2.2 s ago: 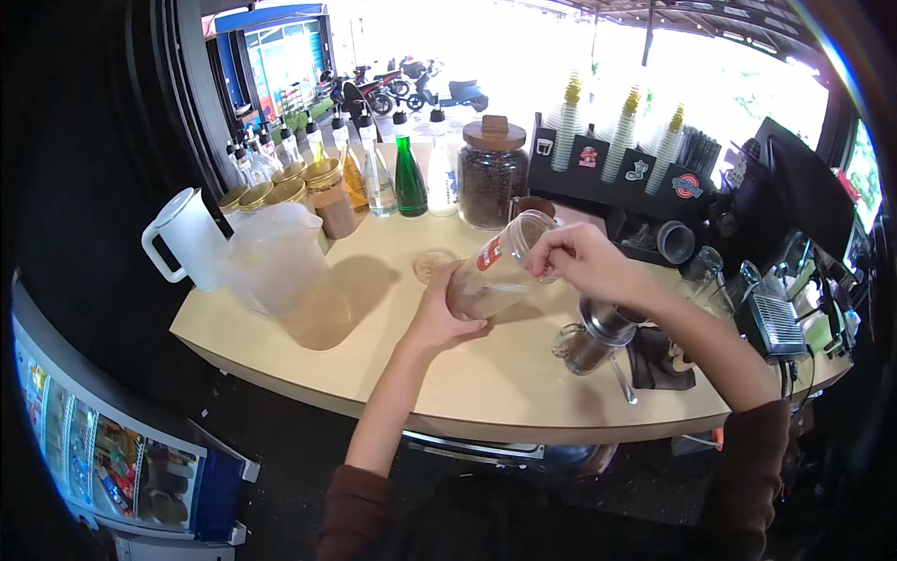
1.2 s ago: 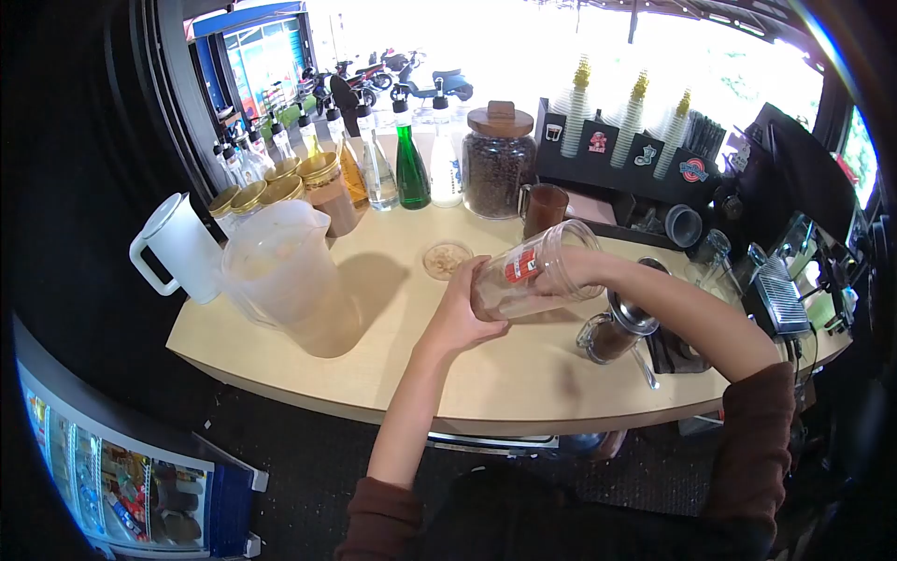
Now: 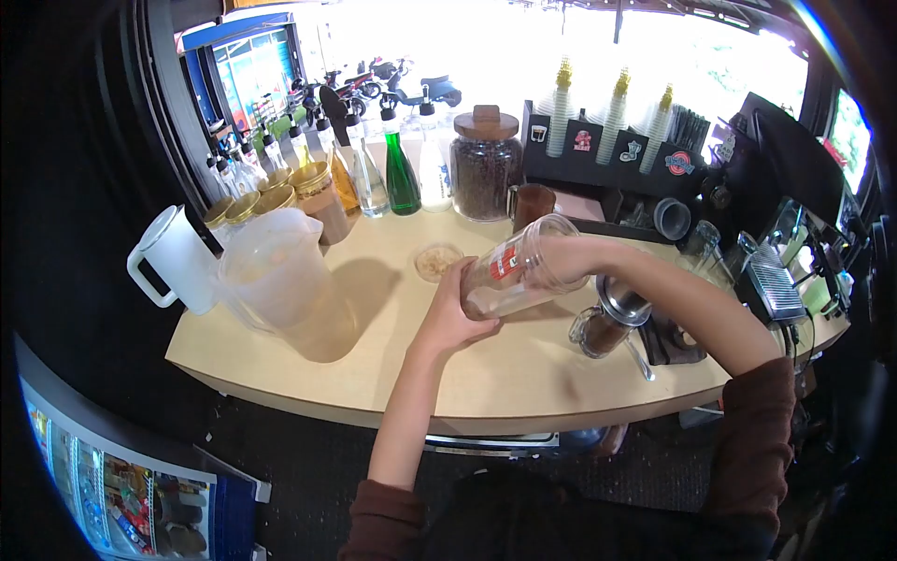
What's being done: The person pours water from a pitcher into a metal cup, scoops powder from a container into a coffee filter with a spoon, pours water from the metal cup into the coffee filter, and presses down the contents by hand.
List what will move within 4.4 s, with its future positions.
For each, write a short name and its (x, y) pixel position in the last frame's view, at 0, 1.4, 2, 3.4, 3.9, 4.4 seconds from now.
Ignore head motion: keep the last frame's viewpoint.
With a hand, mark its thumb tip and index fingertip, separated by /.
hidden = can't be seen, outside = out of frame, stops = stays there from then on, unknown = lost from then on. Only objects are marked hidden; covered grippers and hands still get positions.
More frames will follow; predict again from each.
clear plastic powder jar with red label: (521, 268) (471, 257) stops
white plastic spoon: hidden (683, 257) (674, 265) (660, 252) (664, 251) (664, 263)
left hand: (497, 321)/(474, 259) (507, 319)/(487, 283) (508, 316)/(486, 278) (521, 313)/(502, 277) stops
right hand: (527, 295)/(505, 283) (714, 276)/(704, 257) (706, 286)/(695, 264) (686, 275)/(677, 255) (689, 279)/(680, 254) (699, 300)/(687, 267)

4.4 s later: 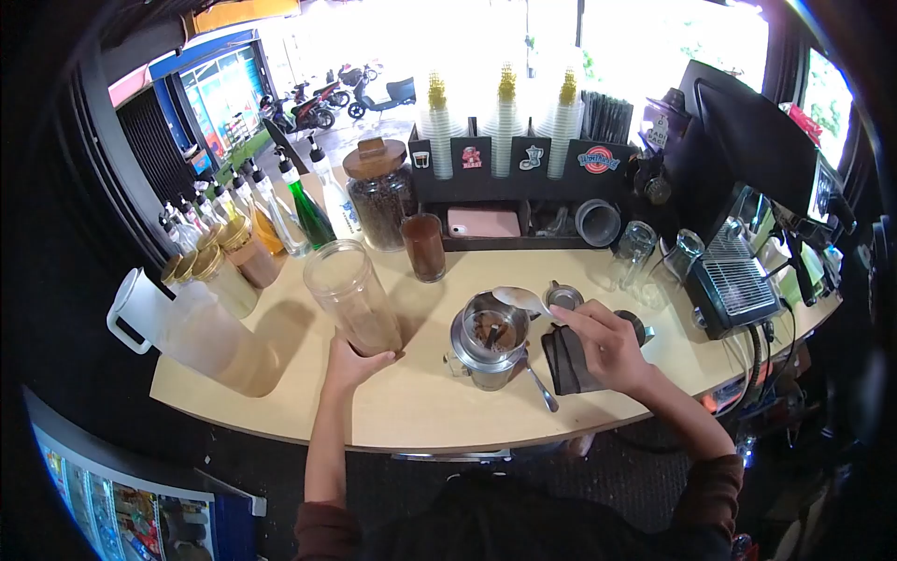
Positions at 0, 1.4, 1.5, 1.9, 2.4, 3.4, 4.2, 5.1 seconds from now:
small steel cup with handle and spout: (631, 330) (631, 330) (631, 330) (631, 330) (629, 347) (570, 288) (532, 285) (524, 288)
left hand: (395, 353)/(380, 322) (353, 338)/(318, 319) (363, 347)/(334, 329) (509, 360)/(475, 297) (514, 358)/(478, 306) (516, 363)/(478, 312) unknown
right hand: (586, 338)/(553, 307) (580, 281)/(576, 266) (642, 294)/(642, 281) (651, 331)/(643, 321) (647, 328)/(643, 337) (605, 257)/(620, 262) (576, 249)/(593, 250) (570, 251)/(589, 247)

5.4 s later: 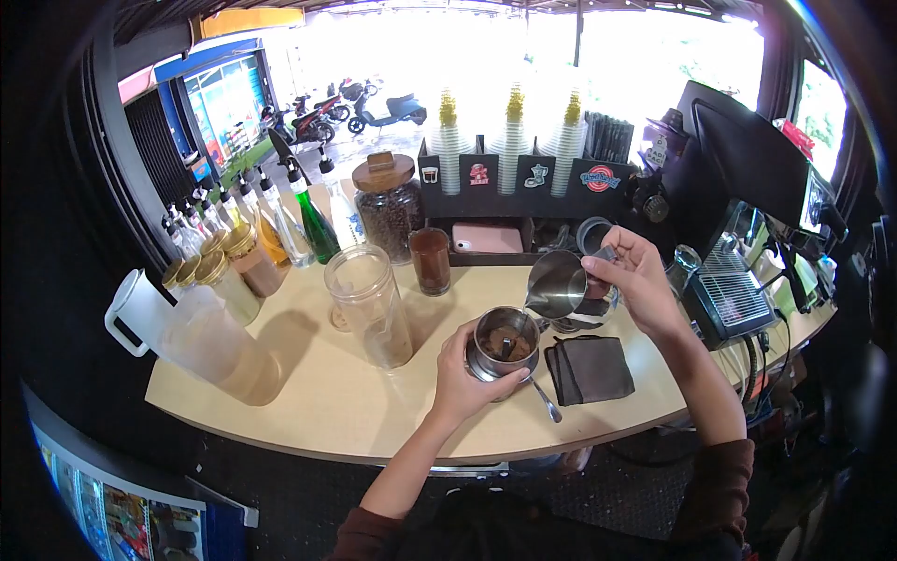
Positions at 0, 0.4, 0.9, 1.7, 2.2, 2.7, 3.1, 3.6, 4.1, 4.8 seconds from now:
small steel cup with handle and spout: (562, 286) (557, 282) (554, 279) (617, 338) (626, 348) (621, 380) stops
metal spoon: (544, 398) (544, 398) (544, 398) (544, 398) (544, 398) (537, 379) (573, 307) (514, 328) (514, 331) (506, 330)
right hand: (585, 258)/(604, 260) (576, 251)/(597, 254) (574, 248)/(592, 247) (639, 319)/(649, 329) (644, 339)/(646, 344) (540, 394)/(546, 387) (607, 338)/(606, 325) (545, 334)/(539, 326) (538, 346)/(535, 337) (535, 334)/(532, 327)

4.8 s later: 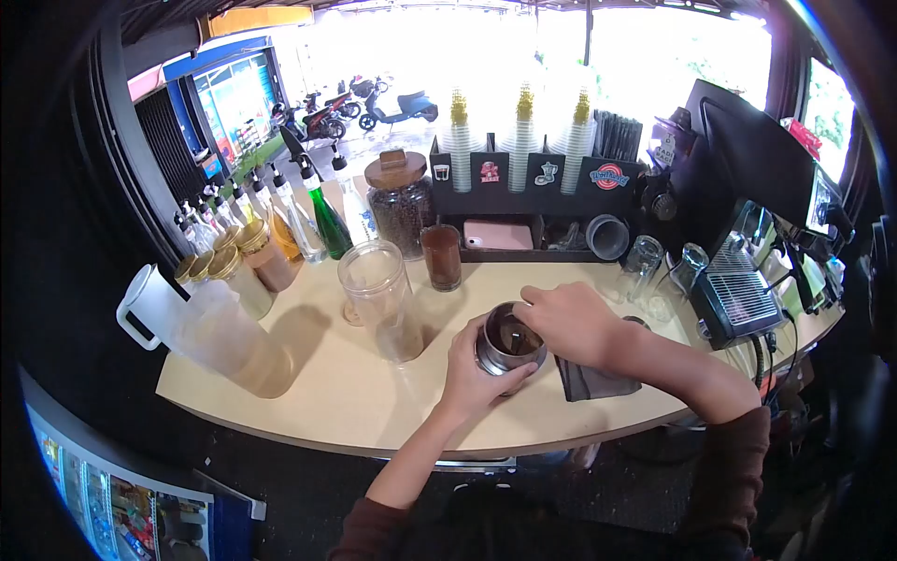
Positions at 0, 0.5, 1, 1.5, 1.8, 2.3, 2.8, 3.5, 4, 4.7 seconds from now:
right hand: (543, 328)/(540, 322) (534, 322)/(533, 318) (535, 335)/(528, 327) (531, 338)/(525, 327) (537, 332)/(533, 324) (538, 336)/(529, 323) (538, 333)/(527, 329) (541, 343)/(532, 337) (552, 331)/(546, 337) (543, 347)/(542, 336)

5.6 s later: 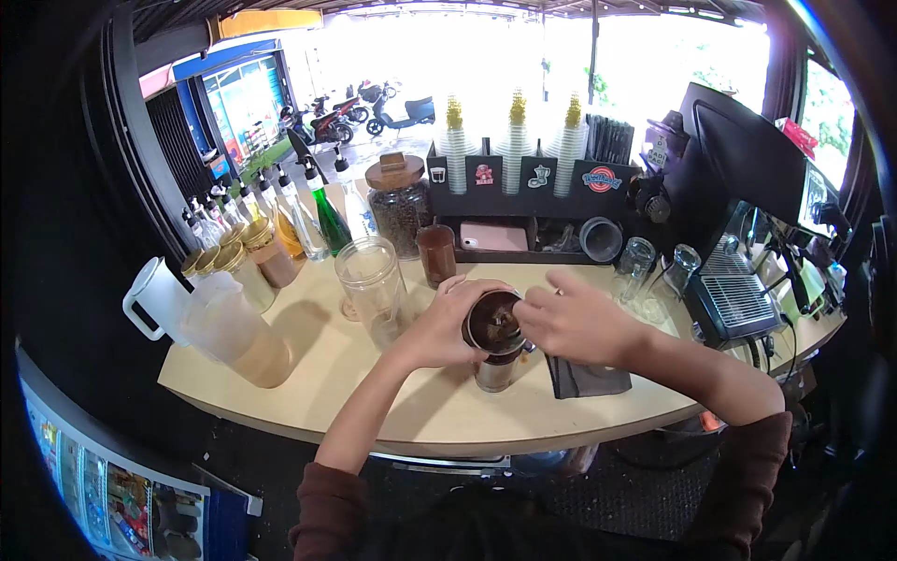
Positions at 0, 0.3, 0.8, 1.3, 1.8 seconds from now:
steel drip coffee filter: (496, 324) (495, 325) (493, 326) (490, 326) (497, 305)
left hand: (486, 356)/(507, 290) (488, 358)/(508, 290) (495, 359)/(505, 292) (501, 360)/(503, 292) (516, 334)/(489, 278)
right hand: (546, 333)/(538, 320) (536, 341)/(534, 335) (531, 334)/(523, 324) (521, 341)/(514, 328) (545, 339)/(536, 319)

